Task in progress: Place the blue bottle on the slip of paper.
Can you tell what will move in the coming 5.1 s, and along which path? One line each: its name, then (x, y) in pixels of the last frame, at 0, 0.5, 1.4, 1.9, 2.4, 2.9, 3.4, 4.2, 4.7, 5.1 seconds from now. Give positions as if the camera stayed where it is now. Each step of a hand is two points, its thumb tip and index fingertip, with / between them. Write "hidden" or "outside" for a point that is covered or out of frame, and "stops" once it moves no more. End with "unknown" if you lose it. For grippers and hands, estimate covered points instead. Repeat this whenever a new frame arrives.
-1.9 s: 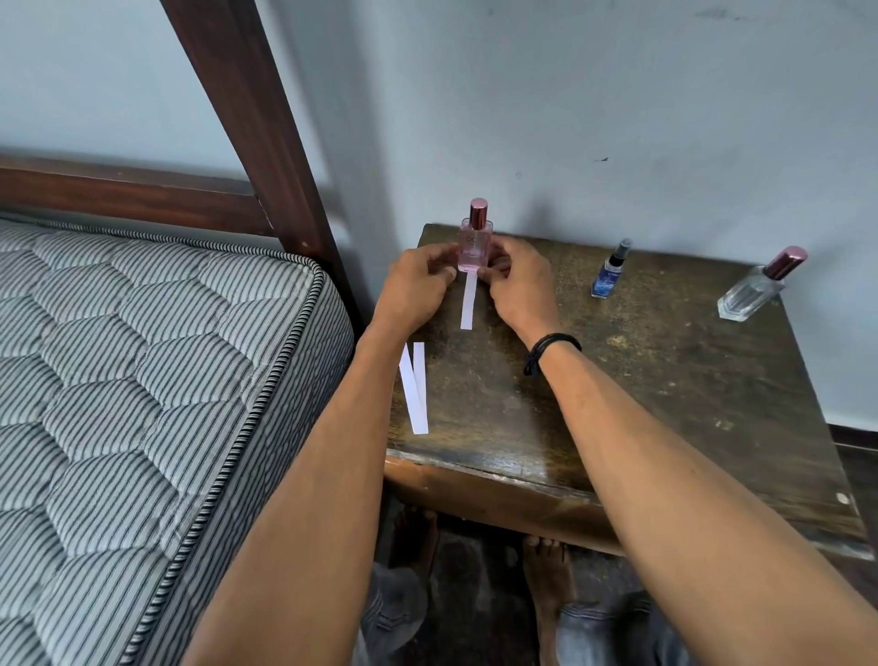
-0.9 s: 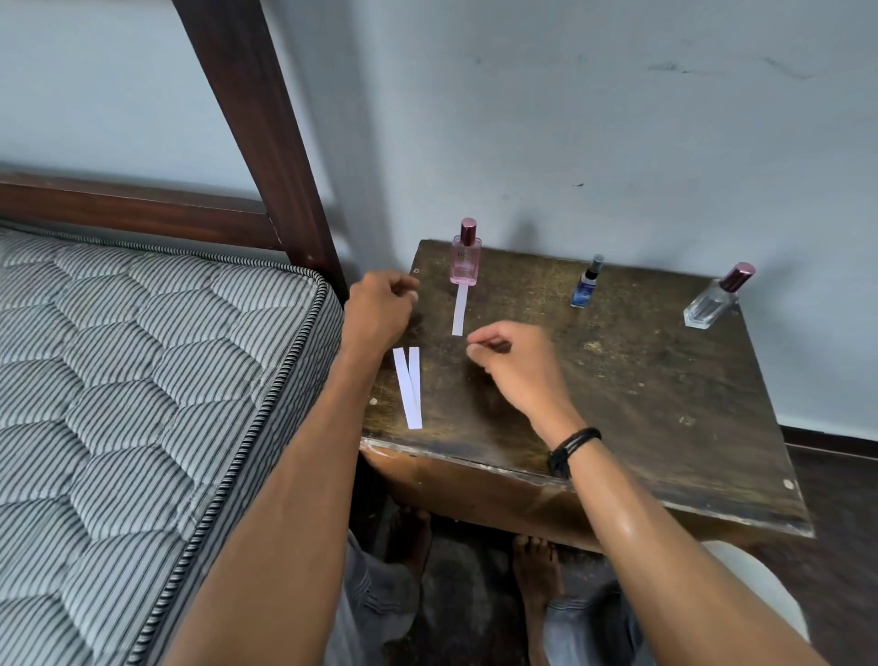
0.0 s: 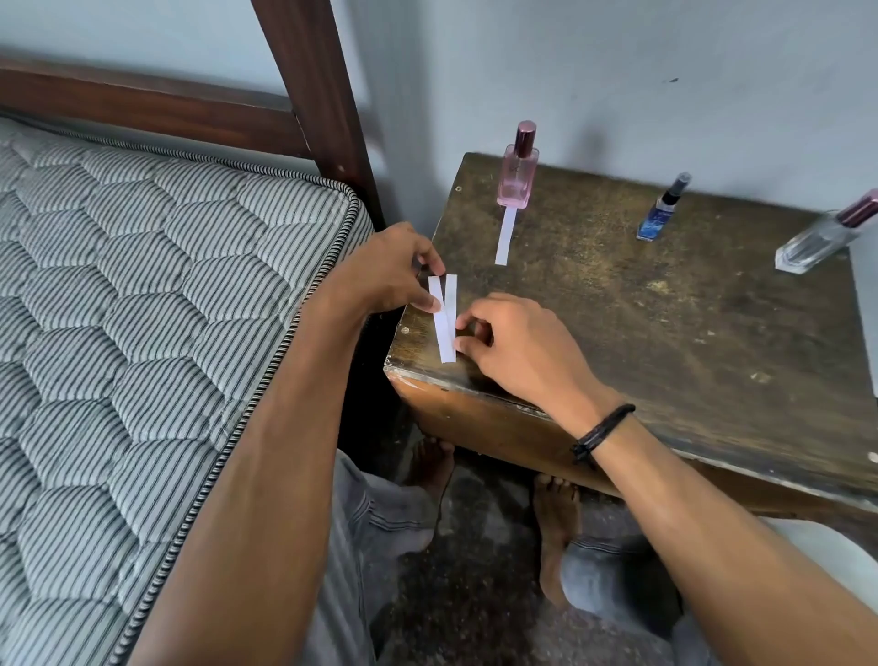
small blue spray bottle: (658, 216) (658, 216) (658, 216) (658, 216) (658, 216) (658, 216) (658, 216) (665, 212) (612, 218) (577, 242)
white paper strip: (440, 319) (440, 317) (458, 305) (507, 294) (578, 310) (583, 317) stops
white paper strip: (450, 316) (450, 316) (473, 330) (491, 331) stops
small clear bottle cap: (682, 181) (682, 181) (682, 181) (682, 181) (682, 181) (682, 181) (682, 181) (679, 186) (613, 186) (568, 217)
left hand: (438, 310)/(439, 274) (438, 305)/(436, 276) (442, 280)/(444, 257) (473, 265)/(472, 249) (544, 278)/(554, 269) (549, 280)/(559, 272) (553, 283)/(558, 273) (553, 276)/(556, 270) (586, 219)/(580, 205) (571, 213)/(574, 200)
right hand: (457, 335)/(457, 325) (456, 340)/(459, 327) (465, 307)/(465, 308) (524, 308)/(523, 297) (597, 329)/(598, 324) (636, 304)/(637, 314) (662, 232)/(689, 215) (647, 216)/(657, 208) (595, 230)/(598, 210) (558, 255)/(559, 225)

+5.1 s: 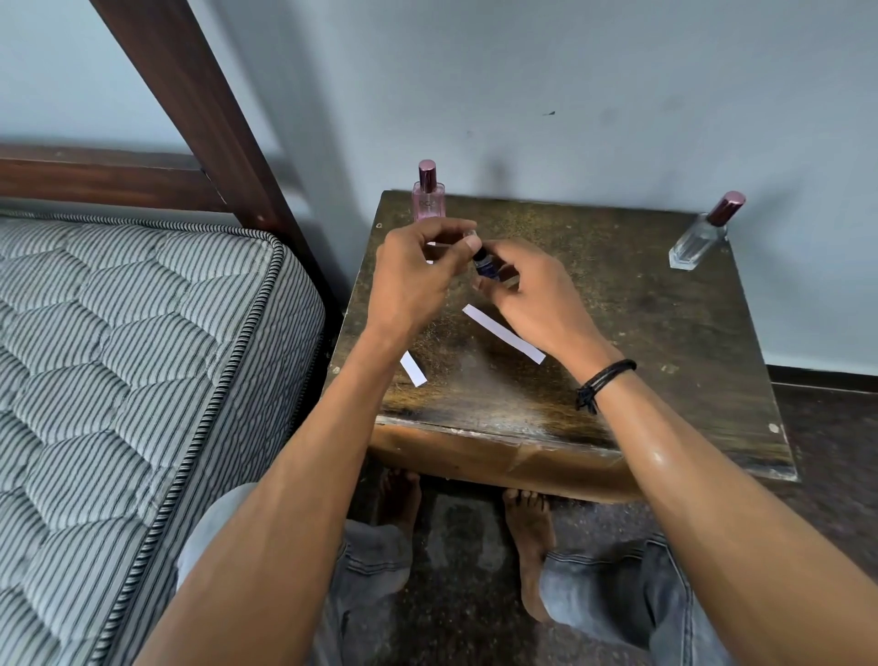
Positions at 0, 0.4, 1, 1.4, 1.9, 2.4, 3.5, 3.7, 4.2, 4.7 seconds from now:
small blue spray bottle: (488, 265) (486, 266) (489, 264) (490, 262) (496, 269) (503, 250) (522, 251) stops
left hand: (473, 240)/(475, 228) (461, 243)/(464, 238) (454, 244)/(462, 239) (456, 242)/(465, 236) (367, 189)/(377, 192) (442, 286)/(444, 283) (479, 313)/(478, 290) (482, 314)/(483, 292) (483, 317)/(490, 298) (482, 315)/(486, 309)
right hand: (471, 279)/(469, 252) (474, 281)/(466, 253) (486, 281)/(470, 248) (488, 280)/(472, 245) (492, 287)/(481, 245) (499, 264)/(506, 206) (513, 257)/(523, 206) stops

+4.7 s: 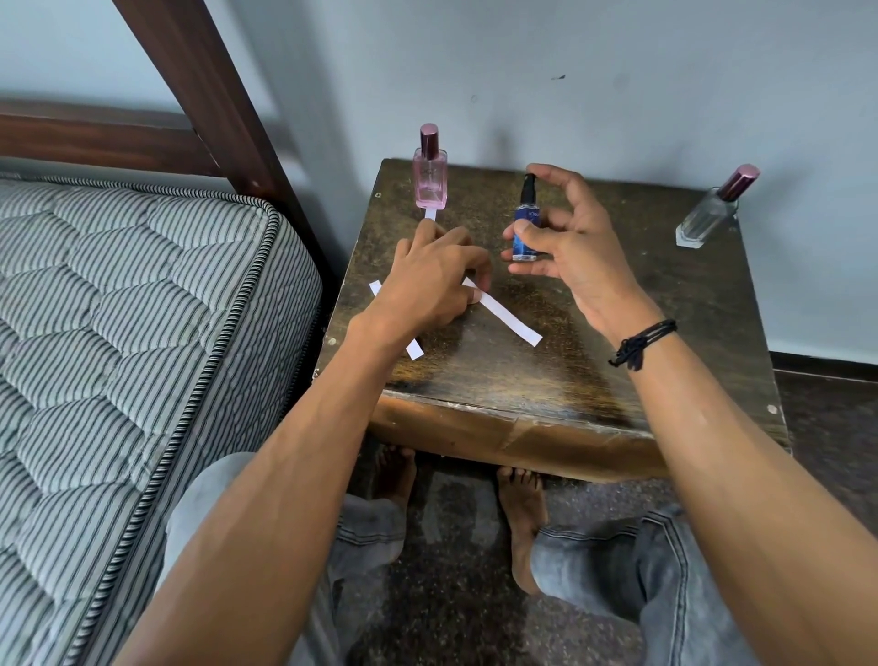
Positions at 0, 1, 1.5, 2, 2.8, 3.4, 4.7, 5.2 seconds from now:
small blue spray bottle: (527, 224) (527, 258) (550, 275) (578, 284) (550, 297) (528, 305) (525, 296) (522, 312)
white paper strip: (503, 313) (497, 294) (512, 283) (527, 302) (502, 308) (491, 309) (495, 303) (490, 296)
left hand: (482, 290)/(487, 283) (468, 264)/(480, 259) (471, 261)/(491, 259) (492, 272)/(501, 268) (482, 266)/(492, 263) (480, 259)/(487, 251) (474, 258)/(478, 250) (474, 261)/(477, 251)
right hand: (516, 231)/(528, 176) (509, 254)/(510, 208) (534, 272)/(531, 226) (561, 279)/(557, 233) (526, 296)/(522, 255) (509, 309)/(502, 279) (510, 293)/(499, 275) (492, 303)/(500, 291)

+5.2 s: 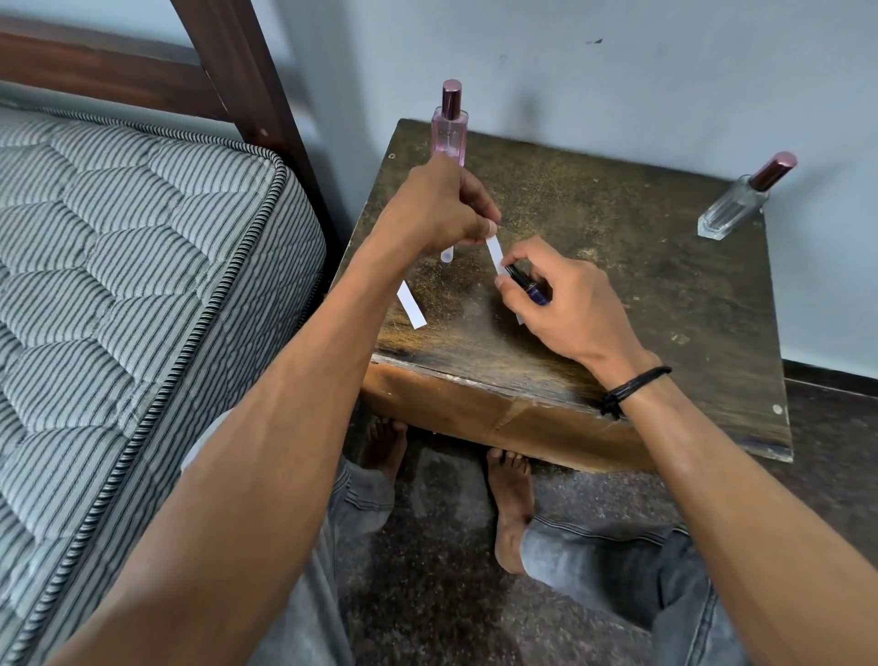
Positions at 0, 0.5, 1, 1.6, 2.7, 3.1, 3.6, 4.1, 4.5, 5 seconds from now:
small blue spray bottle: (532, 288) (531, 291) (532, 288) (526, 300) (540, 292) (525, 296) (523, 280) (539, 283) (553, 270) (533, 293)
white paper strip: (501, 269) (500, 269) (500, 267) (492, 266) (485, 266) (488, 264) (488, 268) (484, 262) (490, 269) (493, 266)
left hand: (487, 231)/(492, 221) (485, 229)/(487, 220) (479, 228)/(487, 220) (475, 225)/(481, 216) (465, 221)/(469, 212) (471, 226)/(475, 215) (471, 224)/(475, 214) (463, 215)/(466, 203) (475, 223)/(486, 212) (479, 222)/(486, 213)
right hand: (503, 277)/(511, 265) (497, 279)/(512, 273) (488, 284)/(509, 264) (486, 294)/(506, 276) (498, 296)/(511, 262) (488, 304)/(505, 264) (494, 283)/(517, 264) (512, 288)/(537, 278) (526, 272)/(547, 263) (504, 298)/(521, 285)

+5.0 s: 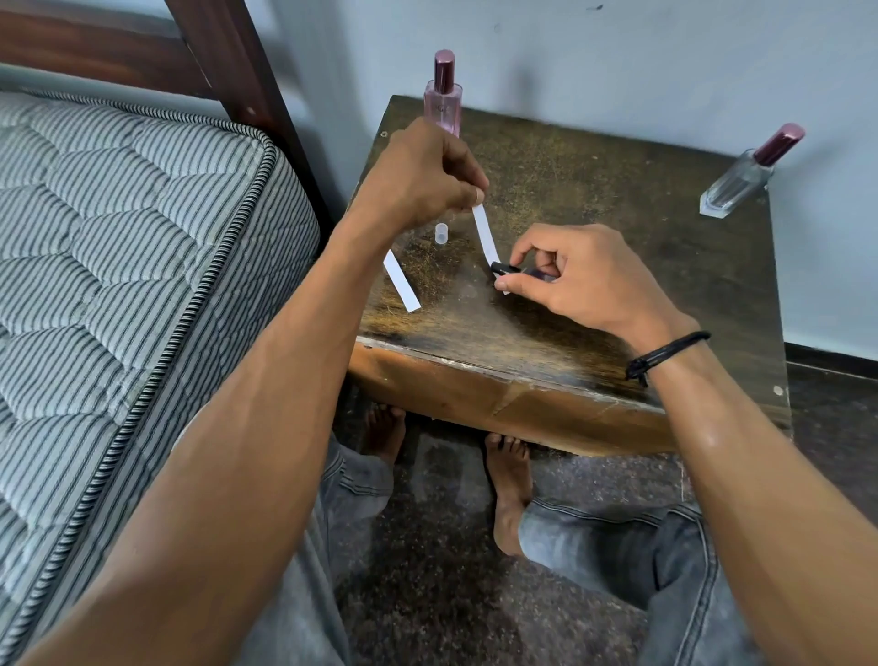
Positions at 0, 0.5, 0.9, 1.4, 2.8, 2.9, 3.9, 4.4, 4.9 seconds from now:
small blue spray bottle: (530, 275) (559, 254) (569, 247) (546, 289) (568, 257) (567, 255) (556, 254) (551, 252) (550, 249)
small clear bottle cap: (440, 233) (440, 233) (440, 233) (440, 233) (440, 233) (446, 232) (510, 213) (512, 219) (518, 224)
left hand: (474, 201)/(482, 192) (467, 193)/(472, 181) (466, 210)/(478, 201) (469, 208)/(479, 201) (463, 215)/(464, 203) (459, 241)/(460, 221) (498, 226)/(507, 205) (507, 232)/(510, 214) (509, 235)/(513, 215)
right hand: (500, 280)/(517, 266) (531, 258)/(546, 251) (541, 231)/(558, 227) (515, 284)/(511, 267) (537, 230)/(536, 231) (539, 227)/(538, 228) (532, 223)/(529, 227) (527, 219)/(527, 230) (535, 203)/(548, 246)

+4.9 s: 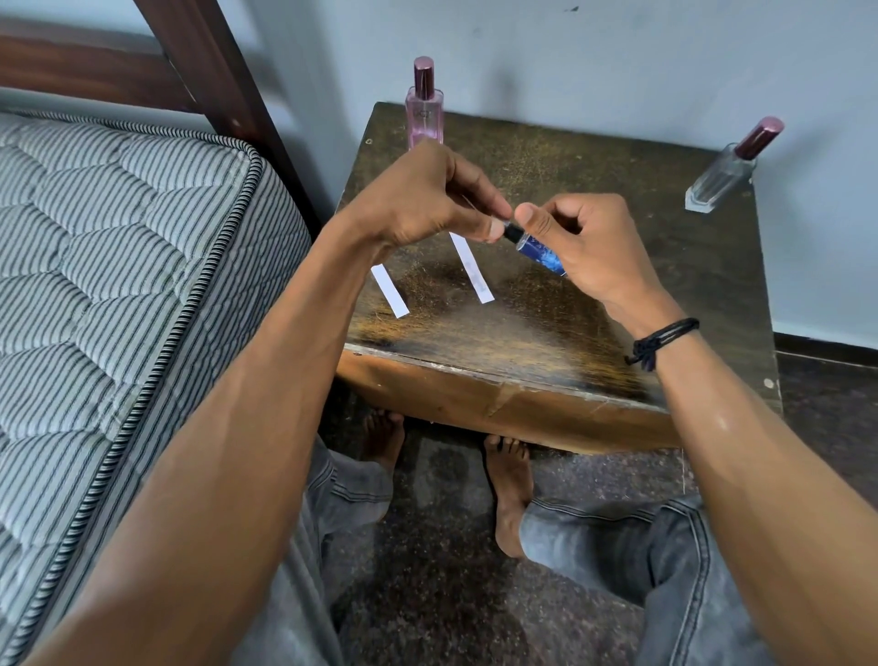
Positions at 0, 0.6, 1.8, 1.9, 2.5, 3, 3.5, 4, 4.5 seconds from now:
small blue spray bottle: (536, 250) (529, 254) (411, 223) stops
white paper strip: (469, 262) (469, 262) (469, 262) (469, 262) (473, 264) (481, 256) (511, 200) (549, 185) (553, 199)
small clear bottle cap: (502, 227) (502, 239) (415, 190) stops
left hand: (494, 237)/(497, 218) (493, 246)/(496, 230) (420, 208)/(423, 183) (420, 209)/(424, 182) (421, 214)/(430, 182) (452, 119)/(461, 102) (481, 156)/(491, 150) (522, 245)/(511, 198) (532, 247)/(532, 256)
right hand: (518, 205)/(534, 247) (509, 206)/(543, 258) (456, 227)/(446, 215) (456, 231)/(446, 216) (460, 228)/(457, 221) (491, 215)/(490, 208) (545, 169)/(550, 154) (577, 144)/(585, 126) (570, 157)/(579, 143)

